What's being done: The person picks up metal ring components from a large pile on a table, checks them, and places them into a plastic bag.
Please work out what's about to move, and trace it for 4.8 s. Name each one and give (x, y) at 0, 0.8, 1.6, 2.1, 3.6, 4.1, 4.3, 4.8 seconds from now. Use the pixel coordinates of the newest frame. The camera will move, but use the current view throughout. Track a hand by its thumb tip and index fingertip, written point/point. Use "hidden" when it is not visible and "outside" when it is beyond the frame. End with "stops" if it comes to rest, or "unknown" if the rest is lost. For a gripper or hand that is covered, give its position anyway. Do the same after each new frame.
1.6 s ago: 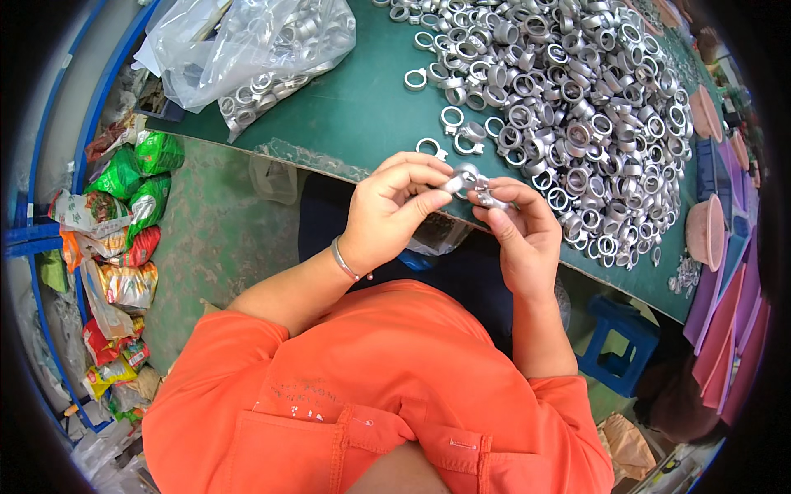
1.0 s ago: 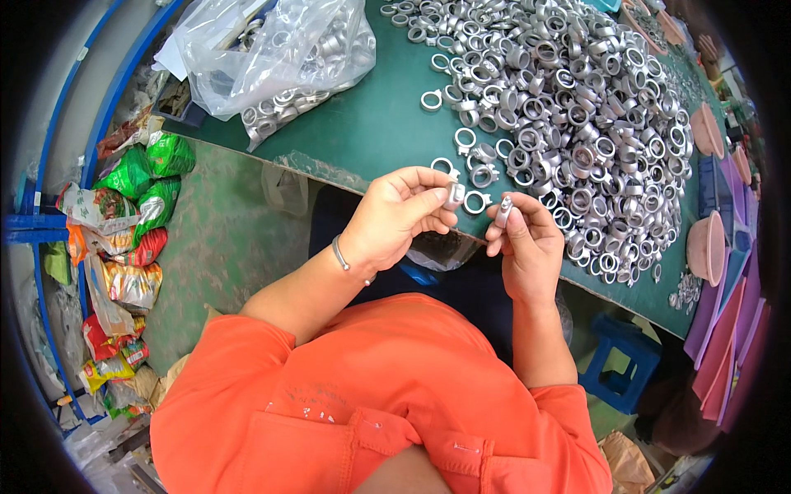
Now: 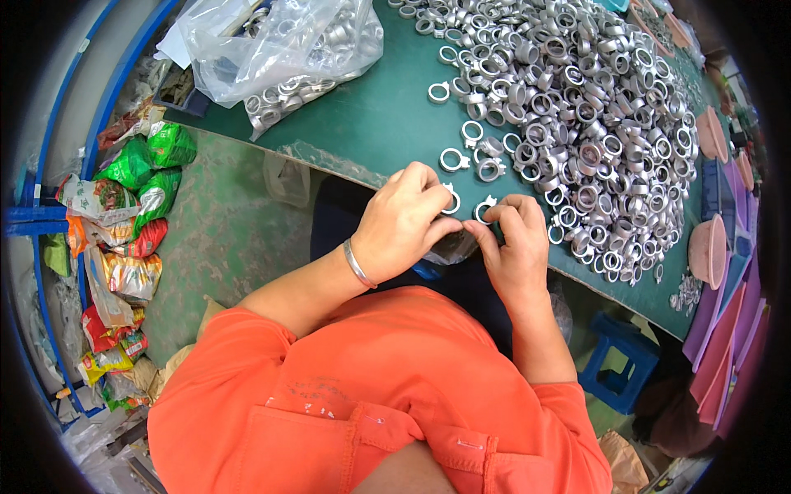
silver metal ring: (452, 159) (452, 159) (452, 159) (452, 159) (443, 185) (447, 188) (399, 139) hidden
silver metal ring: (488, 170) (488, 170) (488, 170) (493, 183) (485, 179) (478, 198) (479, 202) (477, 210)
left hand: (449, 223)/(446, 198) (436, 220)/(446, 175) (440, 221)/(444, 205) outside (419, 181)/(440, 169) (422, 183)/(446, 173) (391, 164)/(384, 105) (460, 147)/(470, 126)
right hand: (475, 224)/(492, 216) (483, 228)/(495, 206) (455, 262)/(456, 251) (486, 192)/(499, 192) (481, 192)/(493, 180) (481, 209)/(484, 181) (481, 209)/(479, 184) (471, 216)/(479, 185)

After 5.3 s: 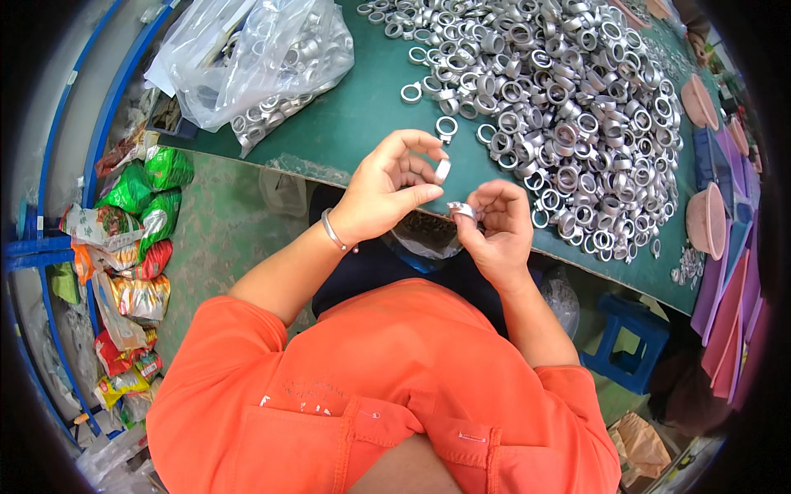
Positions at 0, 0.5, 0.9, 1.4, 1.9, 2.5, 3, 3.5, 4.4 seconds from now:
silver metal ring: (441, 170) (435, 194) (426, 202) hidden hidden hidden hidden hidden hidden
silver metal ring: (446, 126) (446, 126) (446, 126) (446, 126) (461, 193) (469, 193) (474, 209) hidden hidden
silver metal ring: (412, 93) (412, 93) (412, 93) (412, 93) (429, 170) (442, 189) (449, 208) hidden hidden
left hand: (439, 192)/(437, 146) (424, 186)/(434, 170) (429, 199)/(435, 192) (404, 172)/(415, 158) (429, 187)/(431, 153) (434, 198)/(446, 181) (430, 199)/(448, 194) (417, 202)/(430, 189) (422, 189)/(422, 123)
right hand: (453, 216)/(476, 186) (464, 215)/(464, 201) (462, 215)/(464, 203) (458, 207)/(446, 193) (465, 206)/(465, 177) (481, 199)/(472, 182) (479, 204)/(460, 194) (465, 175)/(466, 138) (429, 195)/(458, 132)

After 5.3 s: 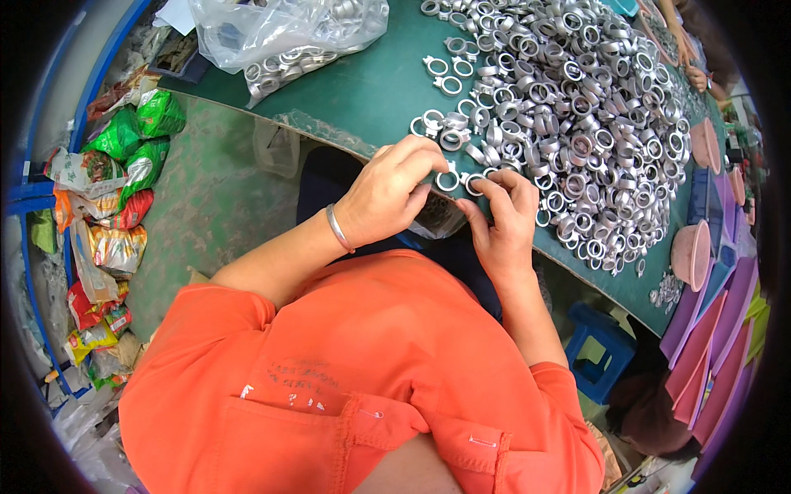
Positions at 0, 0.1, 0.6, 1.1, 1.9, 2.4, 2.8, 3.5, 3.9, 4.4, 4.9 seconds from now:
silver metal ring: (447, 180) (449, 184) (447, 178) (458, 200) (452, 193) (456, 209) (443, 195) hidden hidden hidden hidden
silver metal ring: (476, 184) (475, 187) (488, 189) (486, 204) (480, 218) (477, 219) (474, 205) (472, 201) (448, 226) hidden hidden
silver metal ring: hidden hidden (471, 161) (471, 161) (471, 161) (471, 161) (471, 161) (471, 161) (471, 161) (471, 161) (462, 175)
silver metal ring: hidden hidden (502, 179) (502, 179) (502, 179) (502, 179) (502, 179) (502, 179) (502, 179) (499, 183) (489, 164)
left hand: (433, 189)/(444, 171) (437, 196)/(443, 167) (450, 205)/(444, 163) (453, 215)/(467, 180) (432, 191)/(447, 188) (442, 225)/(449, 179) (443, 217)/(449, 177) (450, 164)/(457, 154) (442, 227)/(448, 206) (449, 197)/(461, 180) (448, 188)/(465, 158)
right hand: (468, 202)/(478, 184) (472, 204)/(479, 187) (484, 204)/(491, 193) (483, 223)/(488, 215) (479, 217)/(476, 199) (478, 217)/(475, 201) (483, 211)/(473, 190) (462, 218)/(492, 175) (442, 240)/(456, 214) (484, 202)/(498, 197) (479, 178)/(491, 165)

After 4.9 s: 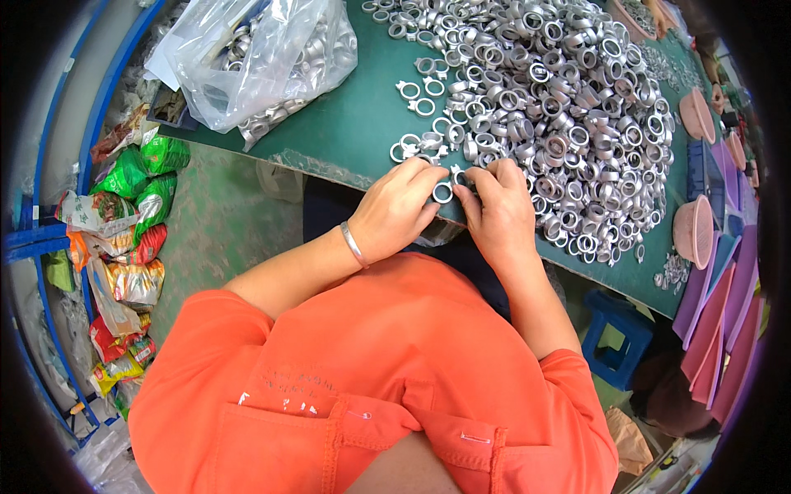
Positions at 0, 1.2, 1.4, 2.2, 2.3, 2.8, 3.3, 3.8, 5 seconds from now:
silver metal ring: (442, 191) (434, 201) (421, 209) hidden hidden hidden hidden hidden hidden
silver metal ring: (465, 179) (455, 211) (453, 212) hidden hidden hidden hidden hidden hidden
silver metal ring: hidden hidden hidden (474, 205) (473, 204) (471, 205) (445, 234) hidden hidden
silver metal ring: hidden (423, 163) (423, 163) (428, 163) (427, 171) (423, 176) stops
silver metal ring: hidden (473, 171) (473, 171) (473, 171) (473, 171) (473, 171) (473, 171) (464, 193) hidden
left hand: (434, 203)/(445, 174) (419, 200)/(436, 189) (422, 208)/(435, 198) (428, 180)/(433, 152) (428, 182)/(433, 159) (433, 203)/(440, 188) (436, 249)/(431, 242) (432, 217)/(439, 199) (276, 41)/(276, 17)
right hand: (462, 190)/(472, 177) (462, 229)/(472, 191) (465, 225)/(465, 192) (468, 216)/(477, 191) (467, 217)/(476, 189) (485, 212)/(480, 186) (452, 223)/(445, 220) (463, 208)/(473, 199) (423, 200)/(430, 189)

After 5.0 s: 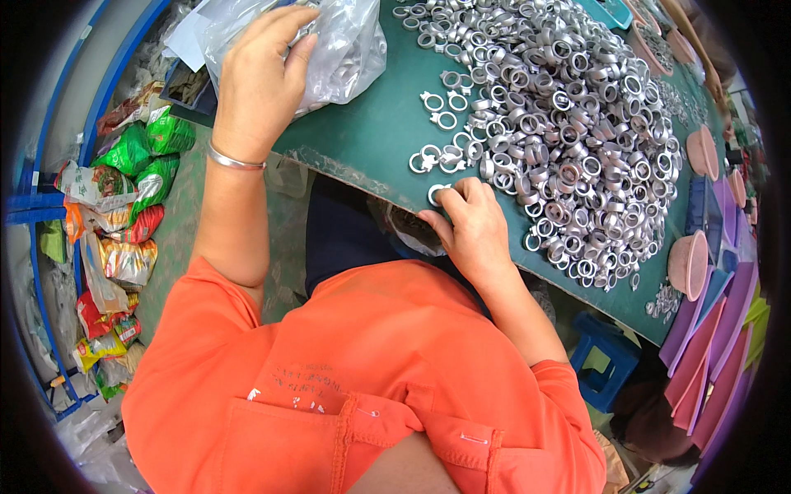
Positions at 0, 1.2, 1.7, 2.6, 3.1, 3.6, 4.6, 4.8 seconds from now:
silver metal ring: (439, 194) (462, 218) (447, 218) hidden hidden hidden hidden hidden
silver metal ring: hidden hidden hidden (440, 190) (427, 247) (420, 239) hidden hidden
silver metal ring: hidden hidden hidden (477, 204) (491, 211) hidden hidden hidden
silver metal ring: hidden hidden hidden hidden hidden hidden (438, 169) (454, 190)
left hand: (313, 35)/(315, 10) (449, 224)/(462, 209) (447, 235)/(450, 210) (419, 180)/(445, 169) (420, 223)/(437, 228) (417, 222)/(429, 227) (432, 177)/(440, 163) (443, 196)/(451, 187)
right hand: (434, 212)/(443, 202) (458, 236)/(492, 217) (453, 235)/(467, 219) (476, 219)/(498, 181) (508, 199)/(468, 207) (446, 168)/(451, 152) (463, 227)/(474, 202) (467, 233)/(483, 204)

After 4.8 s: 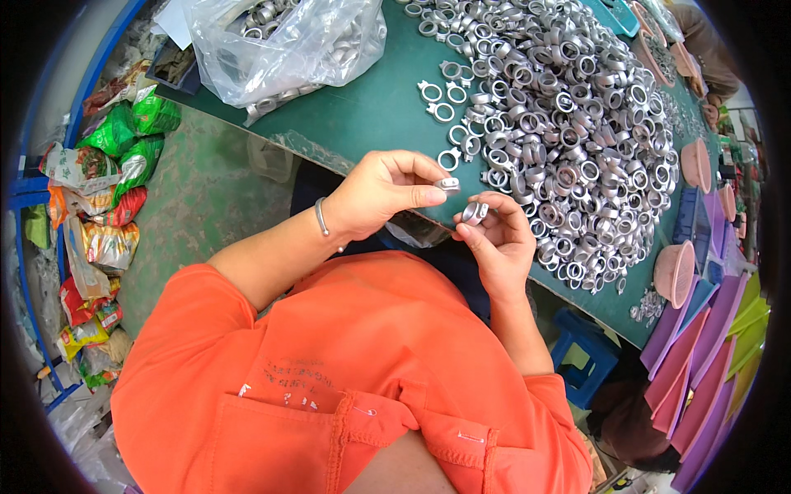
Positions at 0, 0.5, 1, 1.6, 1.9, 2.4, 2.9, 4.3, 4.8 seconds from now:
silver metal ring: (447, 185) (444, 194) (422, 236) hidden hidden hidden hidden hidden hidden
silver metal ring: hidden (412, 164) (412, 164) (426, 185) (437, 197) (436, 205) hidden hidden hidden
silver metal ring: (447, 159) (447, 159) (447, 159) (455, 196) (468, 207) (460, 215) hidden hidden hidden
left hand: (436, 191)/(444, 182) (427, 184)/(440, 194) (412, 237)/(410, 223) (417, 191)/(429, 171) (418, 199)/(443, 182) (418, 205)/(436, 192) (404, 229)/(405, 221) (341, 34)/(340, 15) (412, 151)/(428, 138)
right hand: (458, 230)/(476, 201) (460, 232)/(475, 195) (441, 234)/(446, 215) (458, 210)/(467, 198) (486, 208)/(471, 192) (475, 218)/(462, 200) (447, 192)/(444, 177) (458, 217)/(467, 207) (468, 231)/(475, 223)

